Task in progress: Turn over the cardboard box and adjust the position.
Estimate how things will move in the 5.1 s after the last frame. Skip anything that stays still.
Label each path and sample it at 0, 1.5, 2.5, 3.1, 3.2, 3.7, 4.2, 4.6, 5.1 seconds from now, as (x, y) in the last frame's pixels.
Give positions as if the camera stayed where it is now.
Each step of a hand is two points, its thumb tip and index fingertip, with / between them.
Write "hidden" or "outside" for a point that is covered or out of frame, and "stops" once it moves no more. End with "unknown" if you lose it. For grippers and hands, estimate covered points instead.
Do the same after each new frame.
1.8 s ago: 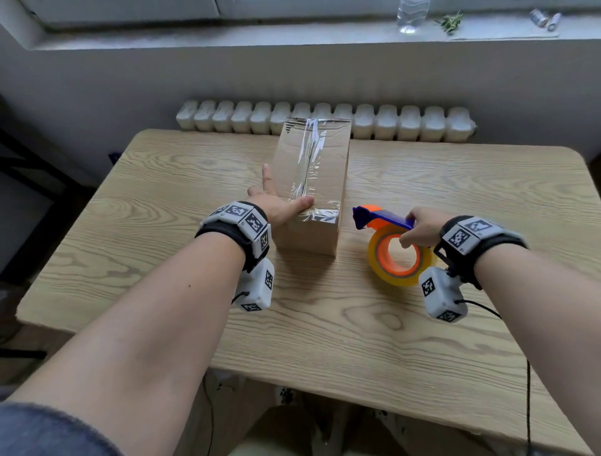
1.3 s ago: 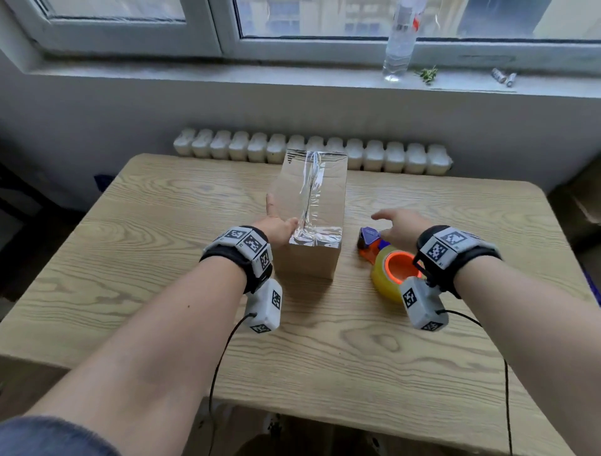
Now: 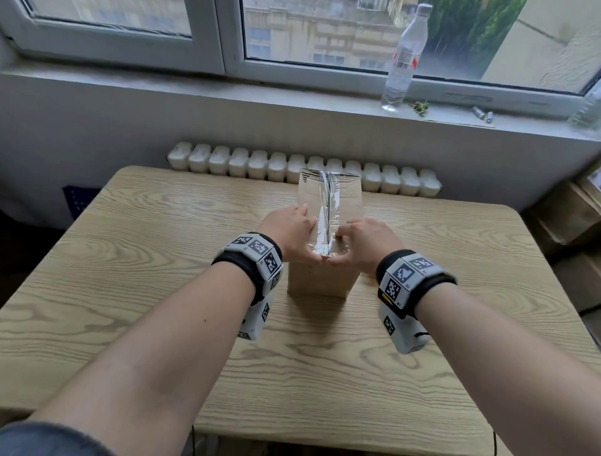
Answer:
brown taped cardboard box: (327, 230) (326, 230) (327, 230) (336, 222) (338, 219) (334, 230) (315, 218) (315, 226) (328, 229)
left hand: (324, 258)/(313, 218) (299, 267)/(318, 217) (315, 227)/(301, 202) (337, 217)/(300, 166) (338, 214)/(303, 165) (330, 208)/(315, 188) (287, 195)/(253, 175) (281, 209)/(237, 189) (322, 214)/(310, 183)
right hand: (323, 260)/(342, 248) (354, 270)/(343, 226) (345, 234)/(361, 195) (351, 222)/(364, 180) (350, 212)/(362, 170) (333, 197)/(344, 178) (359, 187)/(342, 165) (342, 211)/(367, 215) (364, 227)/(369, 237)

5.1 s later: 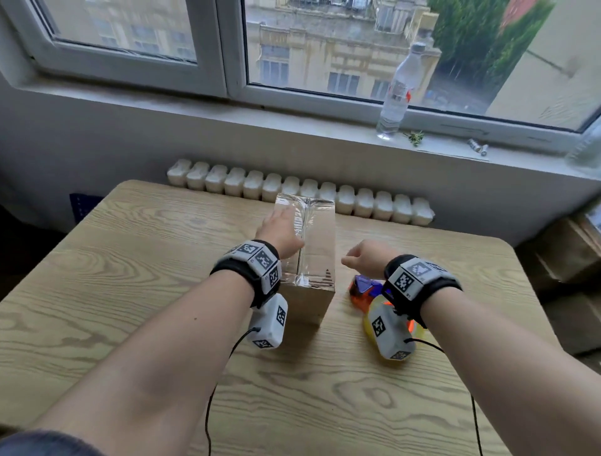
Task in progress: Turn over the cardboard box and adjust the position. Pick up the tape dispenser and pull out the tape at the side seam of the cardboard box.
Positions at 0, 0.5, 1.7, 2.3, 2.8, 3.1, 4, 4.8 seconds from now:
blue and orange tape dispenser with yellow roll: (379, 308) (379, 308) (410, 286) (373, 266) (339, 262) (319, 267) (337, 283) (330, 280)
left hand: (301, 243)/(292, 210) (384, 271)/(386, 252) (381, 237)/(369, 243) (324, 214)/(322, 233) (289, 242)/(284, 247) (264, 248)/(259, 251) (251, 266)/(233, 266) (251, 264)/(245, 282)
right hand: (341, 259)/(347, 268) (418, 282)/(414, 264) (419, 286)/(419, 273) (394, 268)/(392, 237) (360, 270)/(355, 228) (331, 274)/(314, 219) (322, 278)/(303, 243) (317, 276)/(293, 248)

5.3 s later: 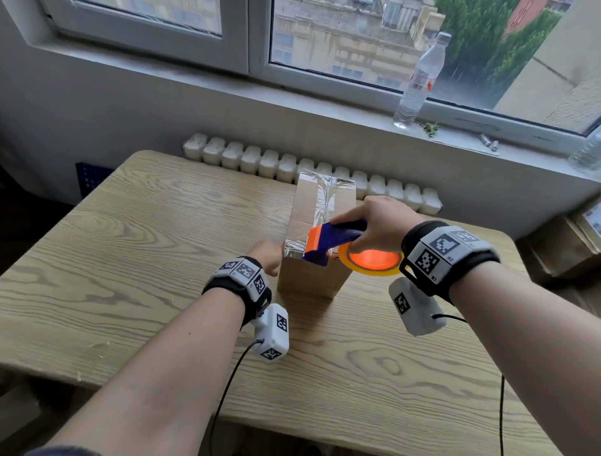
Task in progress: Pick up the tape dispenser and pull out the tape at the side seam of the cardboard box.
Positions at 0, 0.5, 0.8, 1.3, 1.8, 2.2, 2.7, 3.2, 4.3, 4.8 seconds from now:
brown taped cardboard box: (318, 232) (318, 232) (318, 232) (321, 234) (326, 233) (327, 234) (327, 234) (333, 235) (334, 234) (328, 233)
blue and orange tape dispenser with yellow roll: (362, 248) (360, 248) (368, 249) (413, 258) (411, 257) (407, 263) (439, 265) (454, 275) (471, 288) (414, 281)
left hand: (279, 244)/(277, 254) (301, 234)/(284, 246) (304, 237)/(281, 243) (307, 238)/(283, 252) (333, 250)/(292, 210) (345, 245)/(300, 211) (342, 249)/(298, 212) (347, 247)/(320, 208) (372, 253)/(356, 220) (364, 258)/(353, 219)
right hand: (349, 245)/(326, 217) (347, 244)/(325, 217) (352, 246)/(326, 218) (406, 260)/(372, 228) (401, 256)/(364, 228) (405, 264)/(367, 226) (438, 272)/(395, 230) (452, 277)/(409, 239) (472, 292)/(434, 249) (413, 275)/(380, 249)

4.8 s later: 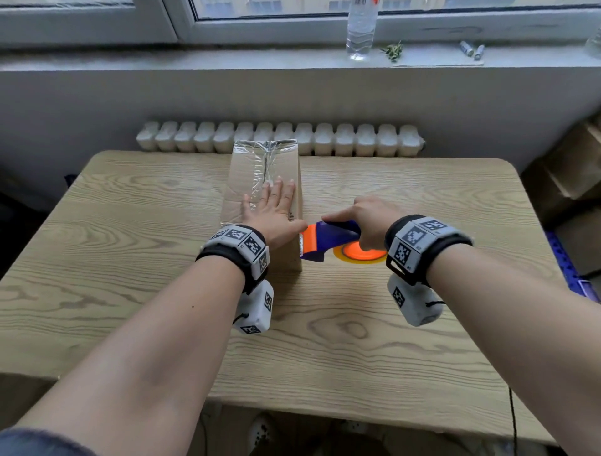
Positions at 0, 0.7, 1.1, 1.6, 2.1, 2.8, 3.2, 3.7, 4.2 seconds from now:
brown taped cardboard box: (263, 204) (262, 202) (259, 204) (241, 210) (235, 209) (239, 210) (240, 209) (238, 210) (234, 206)
blue and orange tape dispenser with yellow roll: (347, 243) (360, 259) (337, 252) stops
left hand: (305, 224)/(292, 182) (308, 232)/(291, 179) (270, 192)/(268, 168) (246, 224)/(238, 191) (252, 239)/(235, 214) (212, 250)/(235, 193) (225, 248)/(237, 190) (223, 247)/(237, 197) (214, 197)/(220, 170)
right hand: (359, 234)/(321, 211) (371, 256)/(355, 238) (354, 220)/(336, 205) (272, 223)/(278, 205) (254, 236)/(277, 212) (306, 238)/(278, 202) (297, 239)/(278, 202) (300, 228)/(283, 208) (295, 235)/(293, 211)

